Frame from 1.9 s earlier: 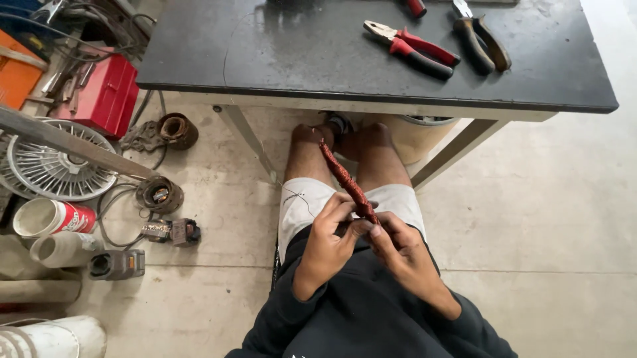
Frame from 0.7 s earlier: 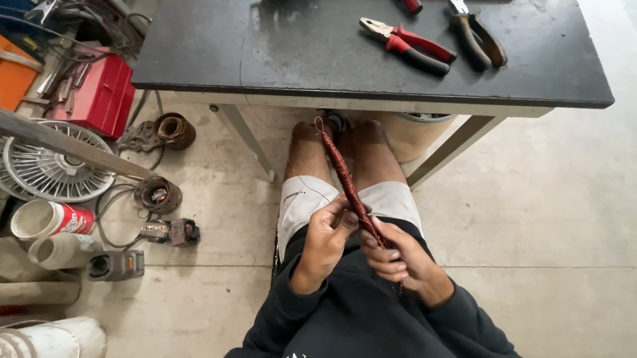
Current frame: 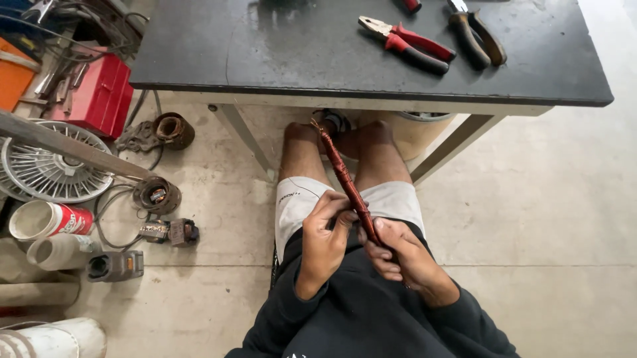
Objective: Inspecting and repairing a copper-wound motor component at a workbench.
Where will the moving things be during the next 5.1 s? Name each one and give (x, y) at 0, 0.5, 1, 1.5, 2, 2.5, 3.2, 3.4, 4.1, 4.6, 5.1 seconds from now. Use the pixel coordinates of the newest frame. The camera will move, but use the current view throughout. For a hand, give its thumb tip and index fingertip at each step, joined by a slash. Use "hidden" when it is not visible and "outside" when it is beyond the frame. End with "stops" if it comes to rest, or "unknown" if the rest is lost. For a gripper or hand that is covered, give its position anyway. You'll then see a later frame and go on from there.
left hand: (358, 208)/(361, 208) (358, 210)/(364, 213) (357, 210)/(362, 209) (350, 212)/(368, 211) (365, 210)/(364, 205) (362, 220)/(370, 214) (367, 217)/(368, 214) (366, 218)/(368, 213) (366, 214)/(364, 208) stops
right hand: (381, 220)/(377, 245) (377, 217)/(360, 242) (376, 224)/(364, 245) (379, 226)/(381, 250) (373, 227)/(359, 218) (383, 224)/(375, 249) (382, 229)/(360, 238) (384, 224)/(366, 243) (381, 220)/(365, 220) (382, 221)/(368, 246) (378, 218)/(368, 250)

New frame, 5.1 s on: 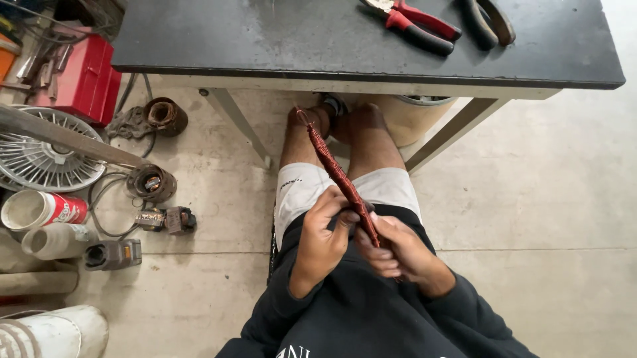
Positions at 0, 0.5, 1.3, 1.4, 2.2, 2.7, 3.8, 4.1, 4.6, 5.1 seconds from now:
copper wire bundle: (350, 194) (350, 199) (347, 195) (345, 195) (344, 193) (338, 181) (326, 160) (327, 153) (337, 136) (335, 97)
left hand: (361, 209)/(365, 210) (353, 220)/(362, 211) (361, 216)/(361, 204) (362, 217)/(360, 206) (350, 208)/(362, 197) (342, 194)/(351, 186) (337, 174)/(333, 170) (334, 164)/(338, 158) (348, 144)/(357, 143) (354, 101)/(356, 106)
right hand: (377, 211)/(367, 243) (383, 226)/(363, 247) (381, 216)/(363, 213) (373, 222)/(361, 213) (369, 211)/(355, 236) (365, 205)/(342, 212) (341, 198)/(341, 174) (352, 182)/(334, 184) (364, 164)/(368, 182) (371, 123)/(348, 139)

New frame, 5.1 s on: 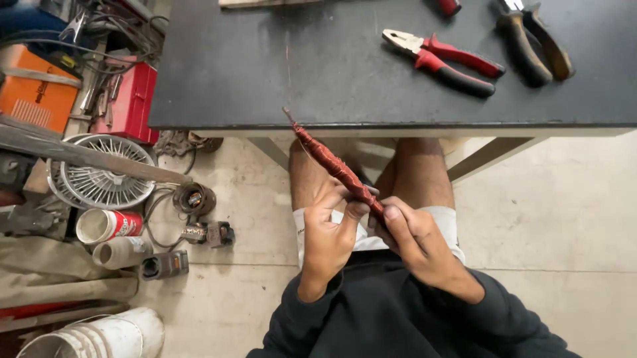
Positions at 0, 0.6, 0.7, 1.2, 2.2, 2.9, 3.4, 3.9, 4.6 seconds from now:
copper wire bundle: (354, 185) (353, 158) (349, 156) (352, 149) (347, 156) (365, 152) (365, 140) (357, 146) (352, 139)
left hand: (373, 203)/(376, 199) (364, 170)/(372, 172) (362, 171)/(363, 165) (364, 159)/(369, 157) (353, 182)/(356, 168) (365, 168)/(375, 161) (361, 165)/(362, 149) (358, 158)/(374, 151) (353, 152)/(356, 143)
right hand: (393, 209)/(369, 220) (380, 186)/(389, 205) (383, 170)/(357, 195) (383, 177)/(368, 197) (374, 194)/(367, 180) (385, 189)/(392, 206) (380, 177)/(363, 187) (381, 178)/(392, 199) (375, 162)/(361, 188)

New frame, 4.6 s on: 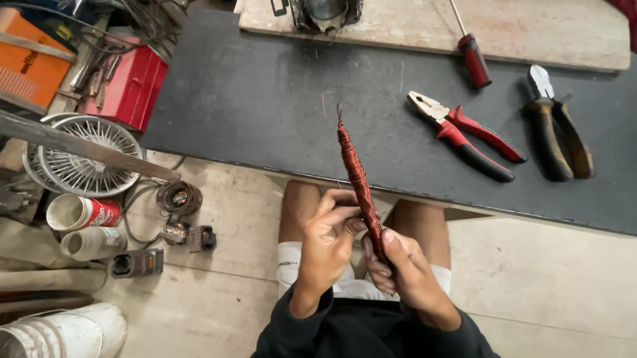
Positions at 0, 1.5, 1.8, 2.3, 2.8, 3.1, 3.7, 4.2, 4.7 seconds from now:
copper wire bundle: (366, 204) (356, 182) (353, 176) (357, 159) (358, 150) (359, 149) (357, 144) (347, 140) (344, 133)
left hand: (365, 221)/(370, 212) (364, 198)/(363, 195) (361, 191)/(362, 189) (365, 178)/(365, 175) (365, 174)/(373, 168) (370, 165)/(362, 164) (362, 166)/(379, 155) (359, 160)/(357, 151) (349, 149)/(349, 141)
right hand: (387, 233)/(367, 256) (380, 201)/(366, 222) (373, 197)/(368, 218) (387, 190)/(365, 208) (382, 173)/(384, 197) (365, 194)/(373, 177) (385, 172)/(371, 200) (366, 177)/(358, 168) (370, 160)/(347, 176)

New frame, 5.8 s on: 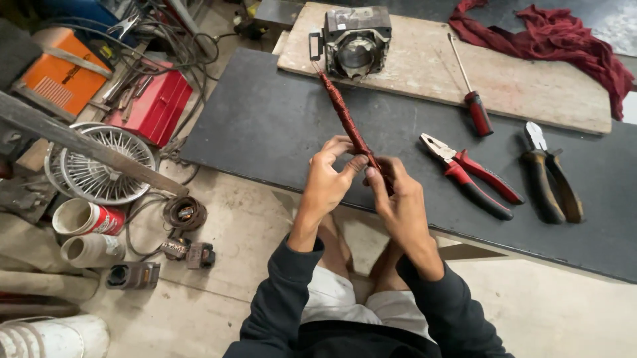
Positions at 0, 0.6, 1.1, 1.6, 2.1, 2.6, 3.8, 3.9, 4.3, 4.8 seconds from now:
copper wire bundle: (359, 142) (363, 130) (359, 130) (360, 123) (355, 125) (325, 150) (331, 171) (330, 172) (335, 171) (322, 157)
left hand: (369, 159)/(367, 154) (368, 144)/(369, 140) (366, 140)/(365, 136) (365, 131)/(362, 129) (355, 134)/(352, 128) (336, 154)/(337, 148) (317, 167)/(324, 170) (320, 167)/(324, 166) (322, 167)/(329, 166) (326, 155)/(326, 151)
right hand: (369, 172)/(369, 161) (381, 150)/(366, 165) (379, 141)/(372, 163) (381, 133)/(367, 154) (373, 135)/(366, 156) (356, 168)/(357, 155) (408, 203)/(404, 198) (406, 201)/(401, 197) (398, 200)/(394, 195) (380, 204)/(379, 195)

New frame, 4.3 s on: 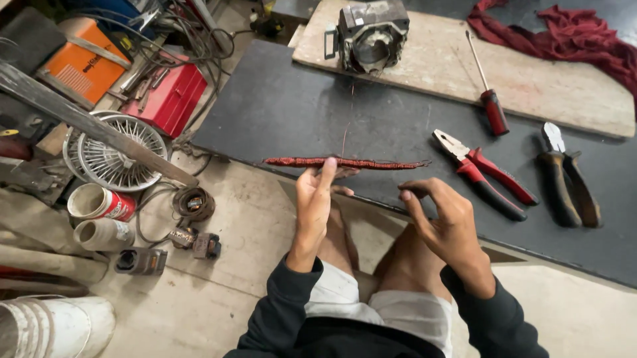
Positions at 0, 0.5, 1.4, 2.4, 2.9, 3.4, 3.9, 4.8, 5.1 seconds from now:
copper wire bundle: (344, 163) (332, 149) (354, 152) (382, 163) (379, 168) (387, 173) (389, 185) (386, 195) (353, 268)
left hand: (332, 159)/(338, 159) (336, 147)/(336, 144) (358, 146)/(357, 146) (394, 168)/(395, 161) (393, 174)/(392, 166) (396, 176)/(397, 169) (396, 187)/(397, 182) (391, 200)/(397, 197) (358, 283)/(369, 276)
right hand: (405, 192)/(402, 187) (388, 193)/(387, 185) (385, 83)/(385, 99) (408, 94)/(400, 102) (377, 72)/(373, 75) (416, 78)/(406, 79) (392, 68)/(380, 75) (393, 66)/(381, 68) (363, 126)/(353, 136)

